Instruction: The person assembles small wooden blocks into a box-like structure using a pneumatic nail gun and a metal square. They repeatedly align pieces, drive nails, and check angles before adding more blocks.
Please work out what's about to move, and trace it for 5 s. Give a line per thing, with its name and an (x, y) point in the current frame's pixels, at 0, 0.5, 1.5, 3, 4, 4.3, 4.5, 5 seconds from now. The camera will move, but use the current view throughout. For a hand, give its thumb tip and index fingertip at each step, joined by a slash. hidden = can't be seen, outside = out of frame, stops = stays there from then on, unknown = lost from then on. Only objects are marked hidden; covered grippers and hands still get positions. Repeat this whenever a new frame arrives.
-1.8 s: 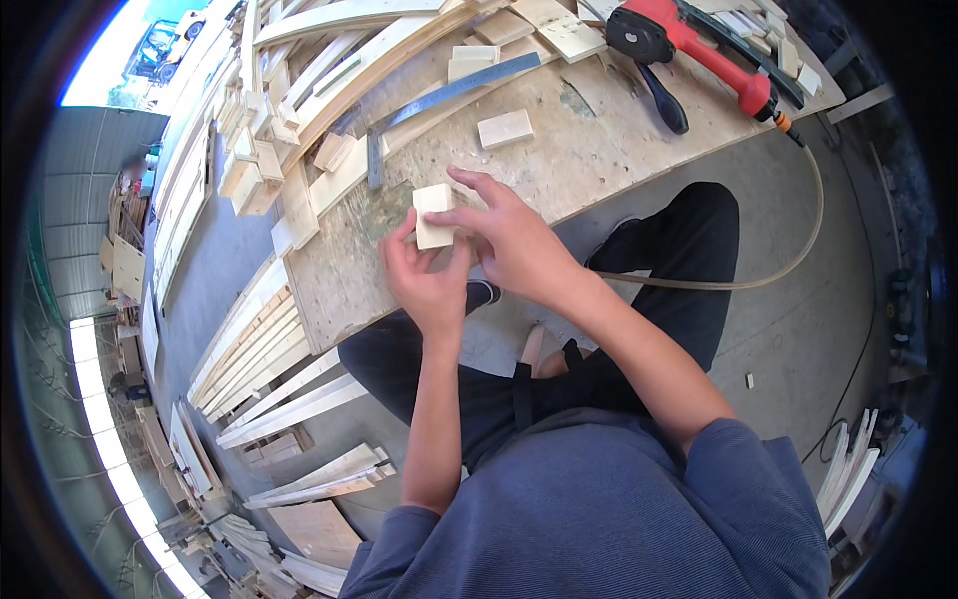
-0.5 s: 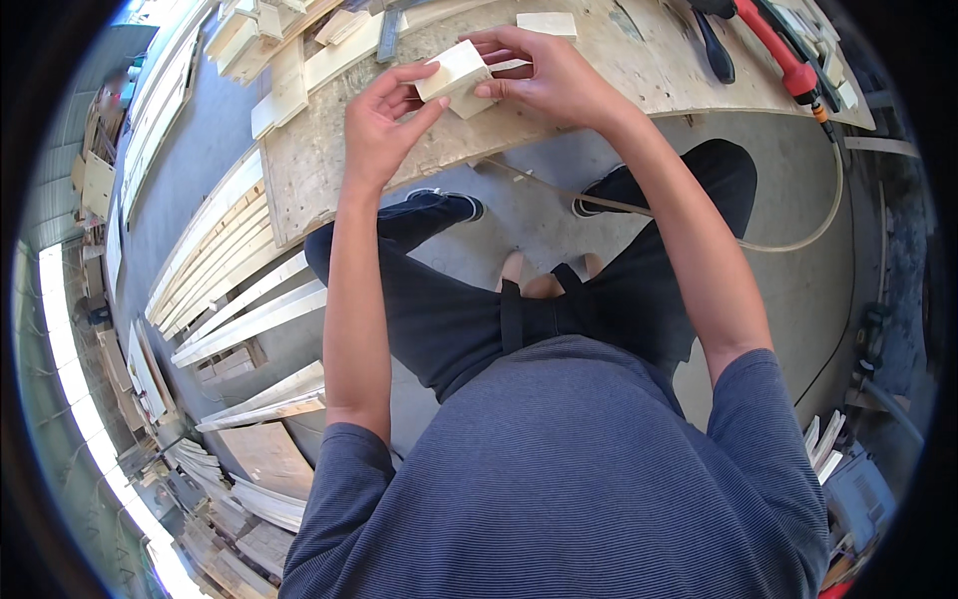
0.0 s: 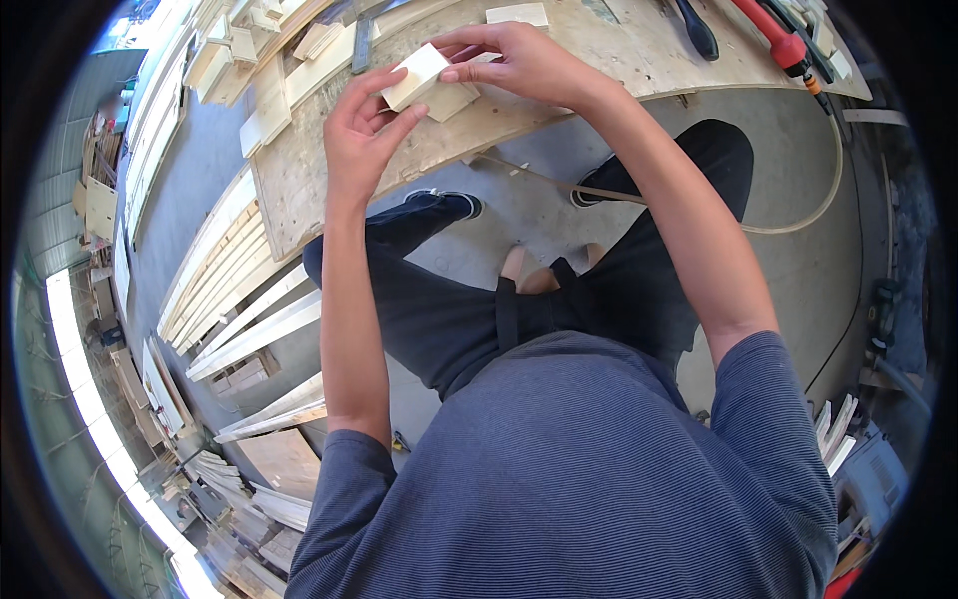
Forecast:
small wooden box assembly: (424, 82) (425, 85) (424, 82) (428, 81) (436, 80) (433, 82) (441, 75) (446, 74)
red pneumatic nail gun: (763, 22) (763, 22) (763, 22) (763, 22) outside hidden outside outside
left hand: (418, 108)/(404, 74) (413, 108)/(402, 76) (419, 107)/(399, 76) (425, 103)/(411, 87) (434, 98)/(420, 81) (437, 96)/(423, 81) (436, 95)/(426, 77) (443, 96)/(436, 77)
right hand: (441, 82)/(429, 43) (447, 87)/(417, 55) (448, 81)/(423, 62) (463, 92)/(430, 62) outside unknown

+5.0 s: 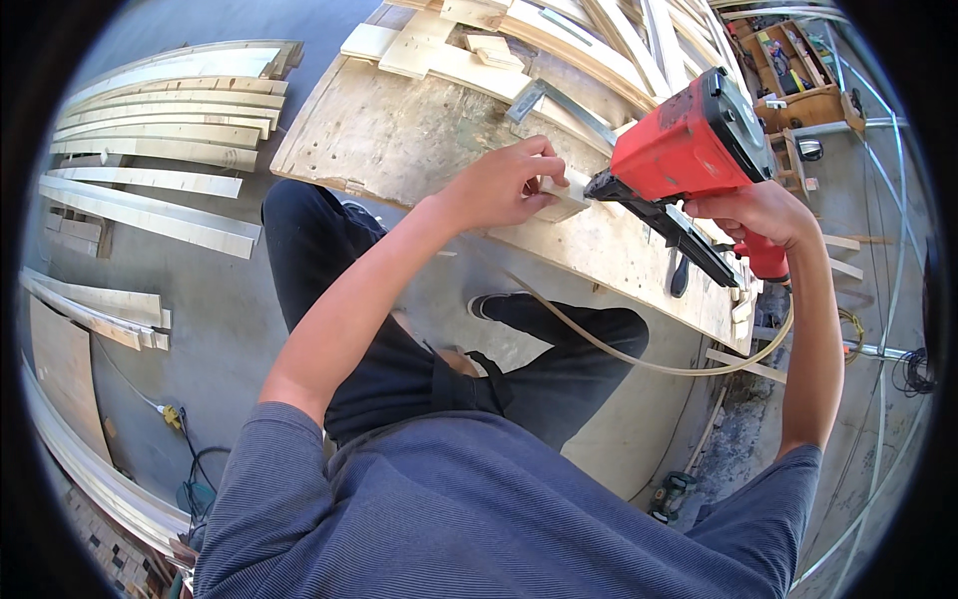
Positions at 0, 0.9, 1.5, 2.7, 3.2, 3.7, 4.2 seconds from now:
small wooden box assembly: (564, 193) (563, 192) (563, 191) (545, 205) (545, 210) (543, 207) (547, 203)
red pneumatic nail gun: (700, 168) (693, 165) (691, 160) (700, 184) (691, 198) (692, 206) (691, 206)
left hand: (544, 200)/(557, 189) (549, 203)/(555, 185) (547, 199)/(544, 177) (559, 220)/(546, 208) (552, 227)/(540, 198) (546, 224)/(536, 195) (551, 225)/(532, 198)
right hand: (689, 208)/(694, 210) (700, 216)/(695, 209) (696, 218)/(693, 206) (679, 226)/(691, 241) (670, 236)/(676, 243) (672, 237)/(677, 242) (668, 236)/(663, 241)

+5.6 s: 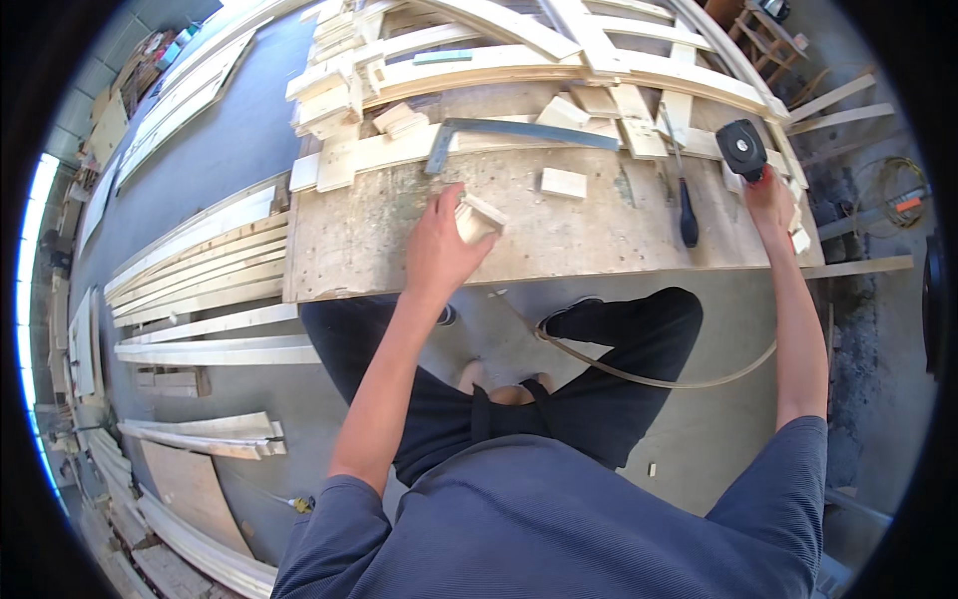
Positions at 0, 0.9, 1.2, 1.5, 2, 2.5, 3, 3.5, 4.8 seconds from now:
small wooden box assembly: (477, 220) (482, 228) (482, 224) (482, 234) (481, 231) (492, 243) stops
red pneumatic nail gun: (747, 157) (734, 175) stops
metal try square: (509, 129) (509, 129) (509, 129) (509, 129) (507, 122) (580, 206) (545, 222) hidden (551, 227)
left hand: (492, 237)/(461, 183) (474, 270)/(466, 198) (481, 262)/(461, 201) (481, 270)/(462, 202) (480, 271)/(455, 202) (485, 279)/(467, 207) (486, 287)/(473, 207) (474, 283)/(470, 209) (495, 316)/(466, 205)
right hand: (750, 175)/(757, 169) (700, 173)/(706, 152) (558, 206)/(559, 170) (564, 209)/(574, 181) (582, 133)/(590, 137) (688, 183)/(680, 189) (645, 196)/(640, 204) unknown

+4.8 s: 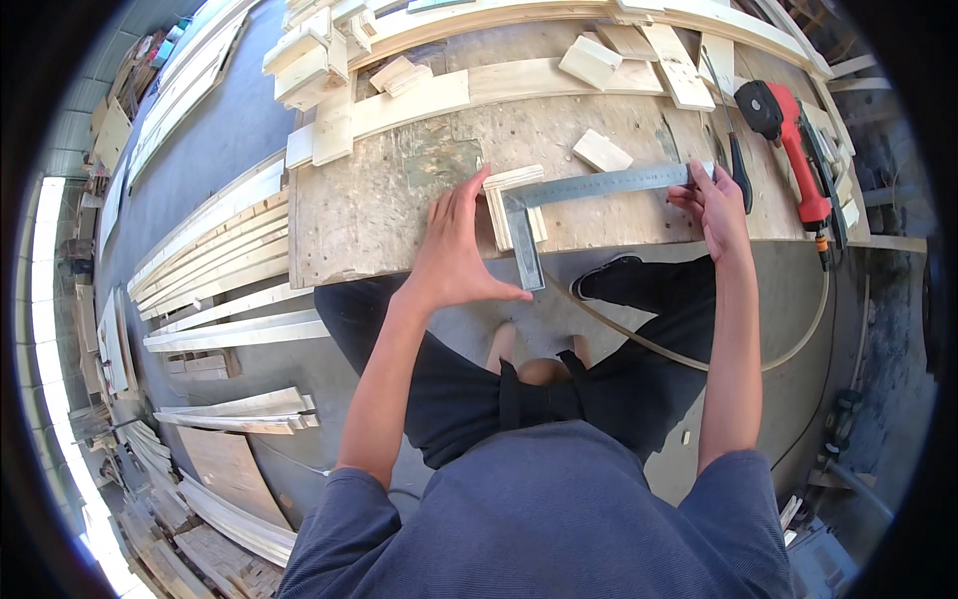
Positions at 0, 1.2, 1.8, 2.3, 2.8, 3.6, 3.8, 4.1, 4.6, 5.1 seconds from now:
rectangular wooden side block: (602, 151) (602, 151) (602, 151) (602, 151) (602, 151) (582, 160) (562, 200) (547, 192) (549, 196) (549, 174)
metal try square: (584, 186) (582, 187) (583, 187) (596, 179) (673, 19) (675, 56) stops
left hand: (523, 291)/(483, 166) (523, 290)/(488, 173) (524, 290)/(487, 172) (525, 277)/(482, 159) (525, 244)/(490, 169) (529, 246)/(492, 171) (530, 246)/(491, 172) (527, 246)/(490, 174) (517, 260)/(503, 164) (506, 222)/(495, 179)
right hand: (693, 160)/(686, 168) (700, 159)/(689, 168) (699, 159)/(689, 168) (710, 159)/(700, 165) (724, 103)/(715, 95) (589, 180)/(601, 166) (568, 216)/(576, 207) (550, 212)/(556, 204) (565, 232)/(556, 201) (569, 203)/(557, 175)

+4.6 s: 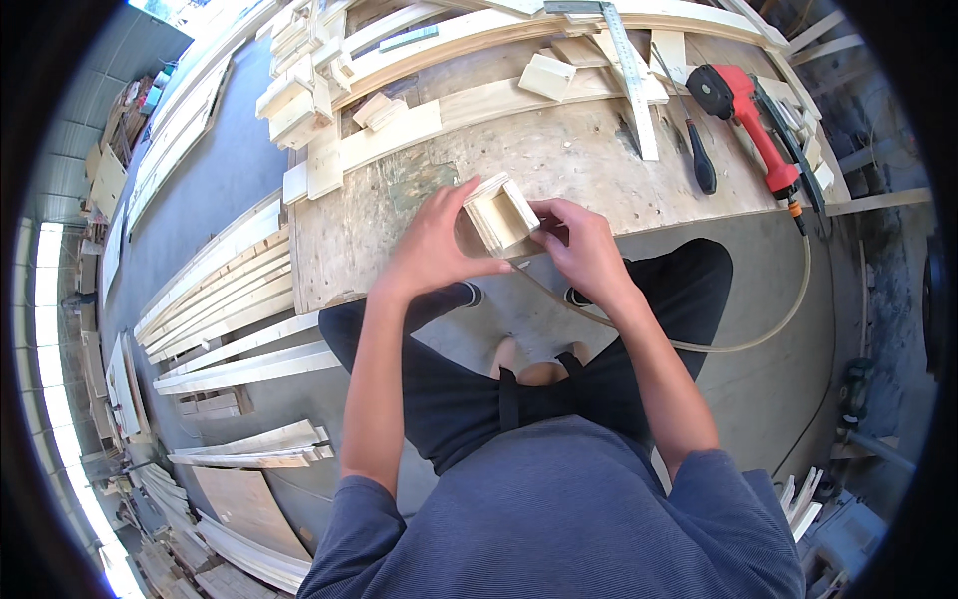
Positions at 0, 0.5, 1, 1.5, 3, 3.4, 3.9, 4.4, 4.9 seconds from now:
small wooden box assembly: (495, 216) (499, 208) (504, 212) (501, 223) (519, 218) (533, 195) (528, 219) (505, 219) (495, 225)
rectangular wooden side block: (521, 204) (520, 184) (512, 188) (510, 215) hidden hidden hidden (512, 208) (497, 216)
left hand: (500, 266)/(477, 180) (487, 234)/(472, 195) (500, 233)/(468, 215) (498, 242)/(471, 194) (506, 240)/(495, 208) (519, 227)/(502, 197) (507, 234)/(497, 204) (482, 219)/(487, 193) (521, 263)/(473, 203)
right hand: (541, 236)/(529, 208) (541, 209)/(528, 185) (532, 212)/(516, 183) (540, 241)/(514, 210) (555, 231)/(550, 196) (560, 206)/(555, 177) (557, 229)/(543, 196) (546, 238)/(526, 202) (543, 258)/(516, 215)

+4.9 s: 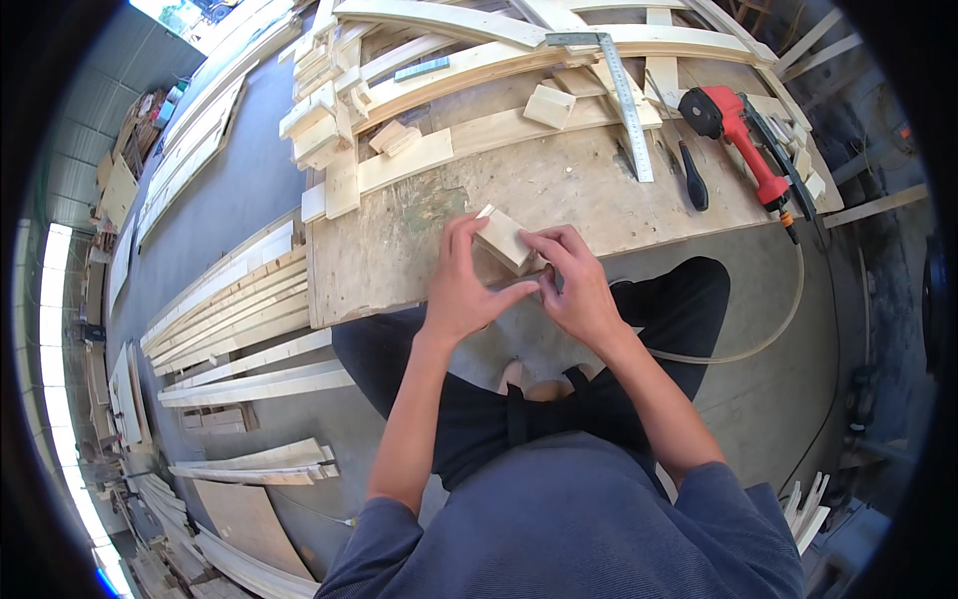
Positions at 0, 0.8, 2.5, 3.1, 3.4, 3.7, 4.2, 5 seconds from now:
small wooden box assembly: (503, 244) (497, 227) (503, 218) (498, 228) (501, 227) (503, 227) (506, 220) (498, 223)
rectangular wooden side block: (504, 235) (499, 220) (520, 200) (506, 202) (505, 202) (507, 204) (507, 197) (500, 200)
square wooden end block: (549, 106) (549, 106) (549, 106) (549, 106) (549, 106) (549, 106) (552, 106) (535, 217)
left hand: (526, 280)/(483, 223) (512, 247)/(479, 203) (509, 256)/(478, 191) (487, 259)/(486, 182) (495, 258)/(483, 183) (497, 256)/(483, 199) (504, 251)/(479, 200) (497, 255)/(472, 203)
right hand: (547, 275)/(523, 235) (543, 278)/(528, 229) (532, 211)/(527, 202) (523, 203)/(518, 200) (524, 202)/(521, 200) (523, 201)/(519, 199) (562, 111)/(575, 96) (542, 246)/(537, 198)

